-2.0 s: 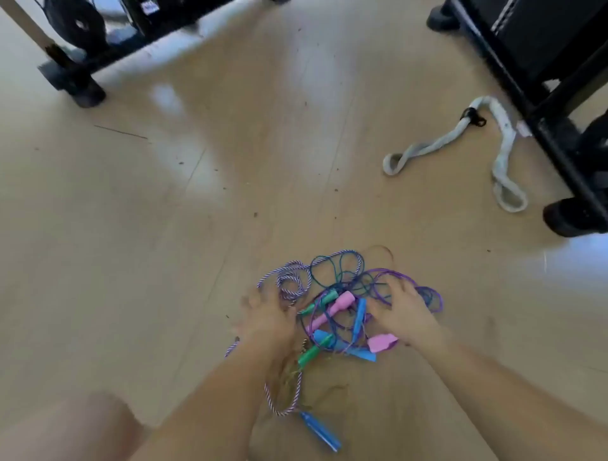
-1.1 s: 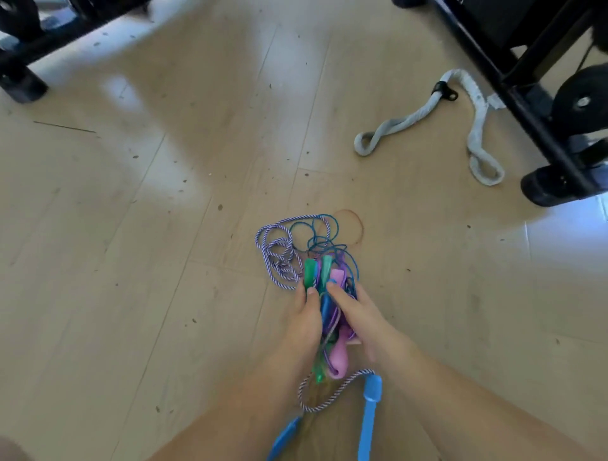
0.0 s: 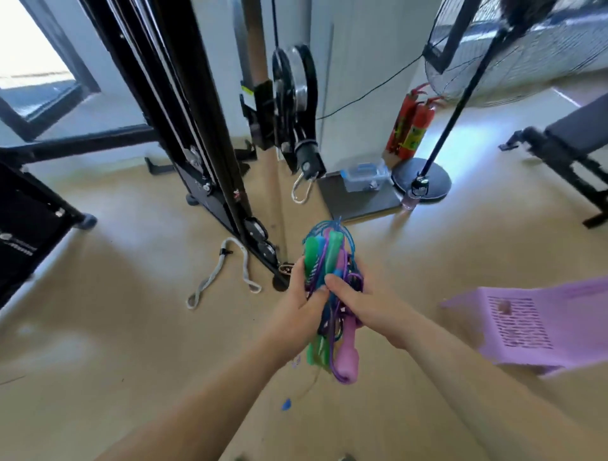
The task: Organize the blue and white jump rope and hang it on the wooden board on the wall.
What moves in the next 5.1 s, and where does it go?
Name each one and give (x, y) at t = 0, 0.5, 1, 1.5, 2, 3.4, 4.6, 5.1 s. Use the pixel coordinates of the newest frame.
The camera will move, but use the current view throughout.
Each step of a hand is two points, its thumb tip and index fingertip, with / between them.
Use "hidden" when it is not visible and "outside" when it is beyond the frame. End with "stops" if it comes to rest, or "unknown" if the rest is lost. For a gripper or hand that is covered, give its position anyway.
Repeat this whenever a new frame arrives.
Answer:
blue and white jump rope: (321, 280) (440, 197) (424, 160) (385, 174) (368, 198) (351, 257) (362, 236) (371, 220)
tangled bunch of colorful jump ropes: (333, 293) (443, 206) (434, 164) (392, 176) (373, 199) (351, 275) (384, 256) (384, 256)
left hand: (326, 283)/(325, 253) (446, 189)/(435, 177) (431, 154)/(417, 145) (383, 173)/(370, 172) (369, 200)/(365, 205) (354, 292)/(348, 297) (372, 241)/(359, 240) (376, 231)/(377, 233)
right hand: (328, 280)/(327, 260) (450, 183)/(440, 166) (432, 153)/(421, 145) (387, 167)/(385, 169) (370, 196)/(359, 196) (366, 279)/(364, 280) (364, 231)/(364, 234) (381, 216)/(373, 216)

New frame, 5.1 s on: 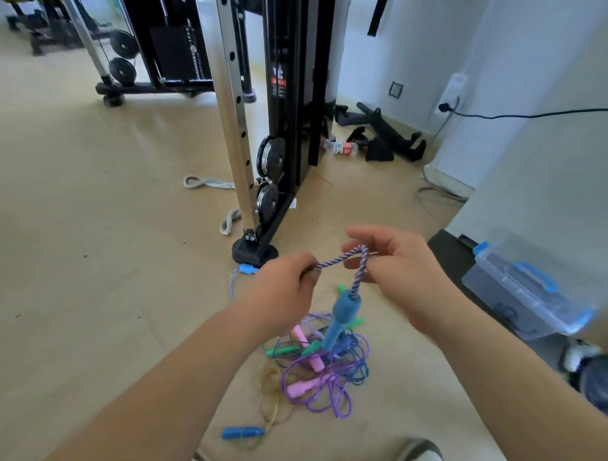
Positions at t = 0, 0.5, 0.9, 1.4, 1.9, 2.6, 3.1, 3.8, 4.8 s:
blue and white jump rope: (353, 259) (325, 247) (339, 221) (400, 205) (374, 224) (314, 222) (359, 204) (314, 235) (328, 227)
left hand: (315, 268)/(316, 279) (316, 217)/(329, 223) (319, 299)/(329, 271) (339, 288)/(332, 286) (354, 294)/(338, 265) (287, 200)/(300, 209) (322, 295)/(336, 295) (287, 209)/(299, 212) (289, 218)/(298, 238)
right hand: (369, 264)/(344, 236) (305, 282)/(299, 279) (332, 212)/(317, 217) (407, 181)/(390, 177) (383, 201)/(363, 199) (331, 252)/(314, 269) (343, 200)/(332, 219) (322, 275)/(316, 289) (336, 253)/(325, 262)

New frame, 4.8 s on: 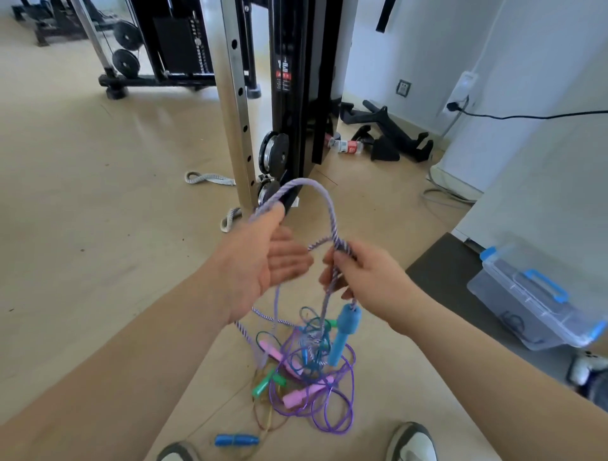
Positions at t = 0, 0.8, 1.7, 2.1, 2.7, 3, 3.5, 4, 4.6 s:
blue and white jump rope: (331, 228) (318, 243) (361, 244) (355, 230) (317, 249) (341, 236) (339, 240) (321, 244) (329, 254)
left hand: (289, 217)/(299, 239) (266, 181)/(284, 186) (262, 281)/(280, 280) (330, 277)/(336, 277) (278, 207)/(288, 213) (332, 303)/(339, 305) (300, 199)/(309, 194) (303, 229)/(315, 233) (307, 227)/(323, 244)
right hand: (339, 256)/(327, 266) (326, 280)/(319, 294) (399, 220)/(386, 226) (373, 207)/(360, 214) (328, 268)/(321, 283) (345, 210)/(329, 226) (347, 258)/(342, 270) (332, 246)/(318, 257) (328, 261)/(331, 273)

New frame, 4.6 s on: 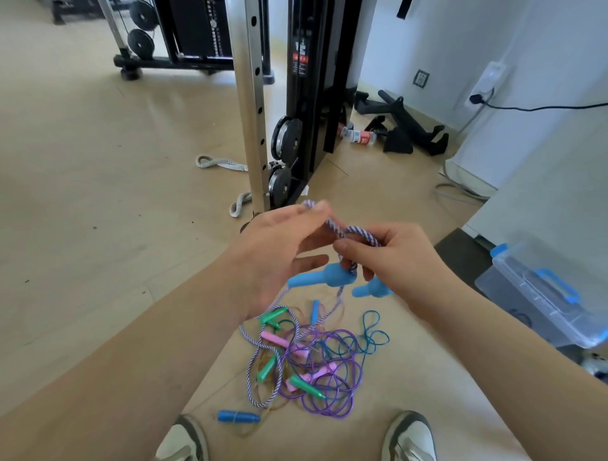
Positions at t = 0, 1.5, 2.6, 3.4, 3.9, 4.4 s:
blue and white jump rope: (342, 236) (351, 242) (355, 241) (355, 260) (358, 286) (393, 250)
left hand: (322, 207)/(336, 226) (354, 248)/(351, 265) (332, 239)/(332, 265) (332, 212)/(320, 229) (323, 209)/(308, 241) (381, 299)/(358, 325)
right hand: (340, 244)/(343, 256) (362, 230)/(363, 251) (355, 215)/(331, 223) (341, 232)/(330, 248) (335, 262)/(333, 279) (402, 209)/(388, 221)

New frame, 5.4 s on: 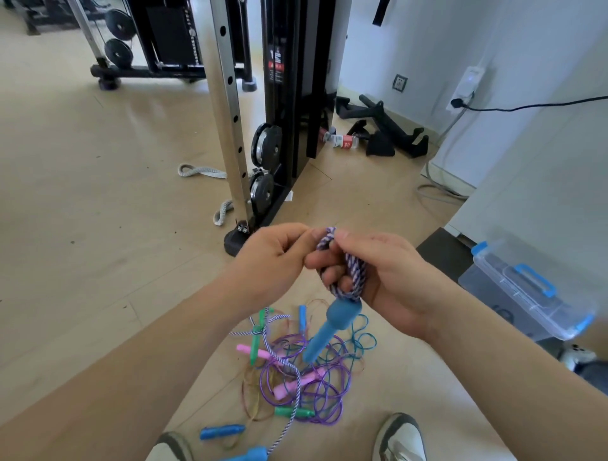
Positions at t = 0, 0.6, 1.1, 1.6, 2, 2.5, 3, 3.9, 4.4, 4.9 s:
blue and white jump rope: (344, 268) (355, 253) (367, 245) (350, 262) (349, 243) (363, 250) (354, 243) (346, 242) (347, 274) (353, 249)
left hand: (320, 230)/(321, 257) (350, 238)/(341, 261) (316, 258)/(321, 277) (341, 240)/(330, 248) (323, 255)/(332, 275) (347, 249)/(342, 260) (325, 263)/(334, 275) (322, 269)/(326, 292) (334, 249)/(319, 257) (337, 295)/(333, 315)
right hand: (336, 237)/(322, 255) (349, 232)/(345, 258) (367, 211)/(354, 216) (345, 236)/(334, 260) (358, 218)/(329, 226) (360, 226)/(354, 253) (371, 217)/(336, 225) (363, 218)/(329, 230) (345, 247)/(331, 270) (366, 221)/(334, 231)

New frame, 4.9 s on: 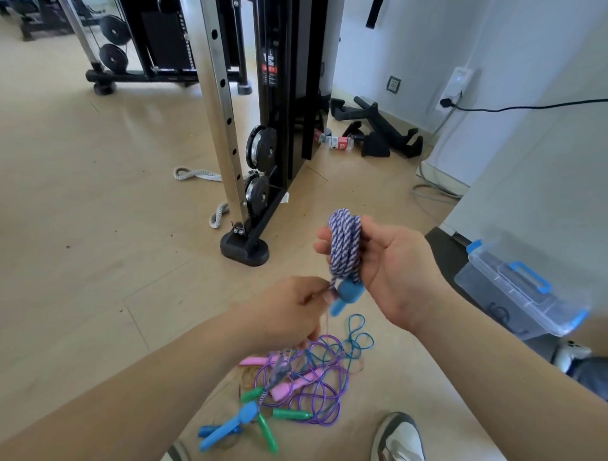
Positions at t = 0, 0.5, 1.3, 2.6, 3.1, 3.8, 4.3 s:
blue and white jump rope: (345, 247) (340, 261) (342, 241) (344, 264) (324, 262) (332, 269) (321, 285)
left hand: (330, 293)/(327, 314) (304, 222)/(298, 236) (333, 289)/(332, 292) (337, 291)/(340, 279) (319, 275)/(318, 262) (289, 285)/(299, 285) (281, 223)/(276, 232)
right hand: (358, 219)/(326, 229) (341, 238)/(331, 263) (333, 225)/(343, 255) (327, 247)/(334, 268) (323, 251)/(330, 252) (330, 243)/(352, 266) (317, 260)/(342, 284)

